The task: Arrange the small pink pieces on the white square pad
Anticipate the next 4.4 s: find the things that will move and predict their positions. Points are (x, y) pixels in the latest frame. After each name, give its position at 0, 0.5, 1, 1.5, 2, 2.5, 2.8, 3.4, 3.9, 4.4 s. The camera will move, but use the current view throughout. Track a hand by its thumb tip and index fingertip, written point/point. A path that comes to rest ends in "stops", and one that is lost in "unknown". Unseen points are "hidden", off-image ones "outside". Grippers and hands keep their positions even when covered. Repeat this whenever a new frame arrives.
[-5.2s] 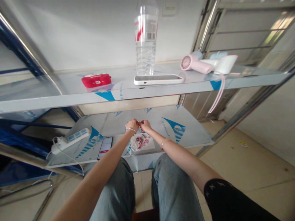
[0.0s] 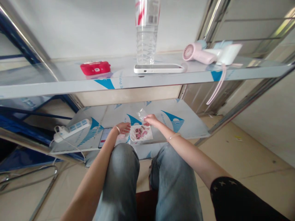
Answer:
small clear plastic zip bag: (142, 115) (147, 116) (147, 113) (155, 110) (162, 135) (140, 164) (133, 173) (135, 149) (134, 155) (133, 156)
left hand: (129, 124)/(131, 127) (136, 149)/(136, 149) (136, 143)/(135, 142) (137, 133)/(137, 132) (134, 163)/(129, 156) (136, 163)/(133, 157) (131, 159)/(132, 159) (126, 138)/(126, 137) (133, 145)/(133, 146) (129, 145)/(129, 146)
right hand: (143, 121)/(143, 120) (147, 122)/(148, 121) (148, 119)/(148, 118) (155, 115)/(155, 115) (162, 134)/(163, 129) (136, 163)/(135, 168) (132, 172)/(133, 172) (142, 146)/(142, 149) (137, 151)/(137, 150) (140, 147)/(139, 149)

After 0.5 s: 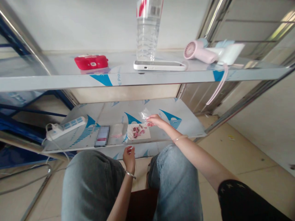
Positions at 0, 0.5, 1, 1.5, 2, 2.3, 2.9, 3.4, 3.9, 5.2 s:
small clear plastic zip bag: (146, 114) (146, 112) (154, 109) (161, 133) (138, 163) (130, 172) (133, 148) (132, 155) (131, 156) (129, 162)
left hand: (134, 148)/(134, 147) (133, 141)/(133, 141) (135, 132)/(135, 131) (131, 162)/(127, 154) (133, 162)/(131, 156) (129, 158)/(130, 158) (124, 137)/(124, 136) (131, 145)/(132, 146) (128, 144)/(127, 146) (132, 148)/(134, 149)
right hand: (145, 121)/(146, 120) (146, 117)/(146, 117) (154, 114)/(153, 113) (160, 133)/(161, 128) (133, 162)/(133, 167) (130, 171)/(130, 170) (141, 146)/(140, 148) (136, 151)/(135, 150) (138, 147)/(137, 149) (132, 150)/(134, 154)

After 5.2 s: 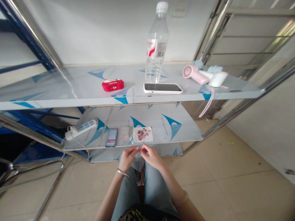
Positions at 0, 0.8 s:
small clear plastic zip bag: (138, 160) (127, 145)
left hand: (140, 149)/(141, 150) (129, 137)/(129, 137)
right hand: (140, 150)/(141, 154) (131, 139)/(135, 143)

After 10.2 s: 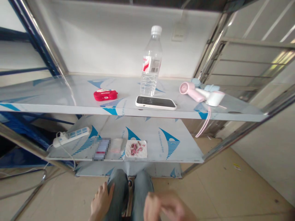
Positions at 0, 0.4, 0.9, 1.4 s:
left hand: (112, 185)/(109, 185) (112, 178)/(114, 181) (122, 169)/(122, 173) unknown

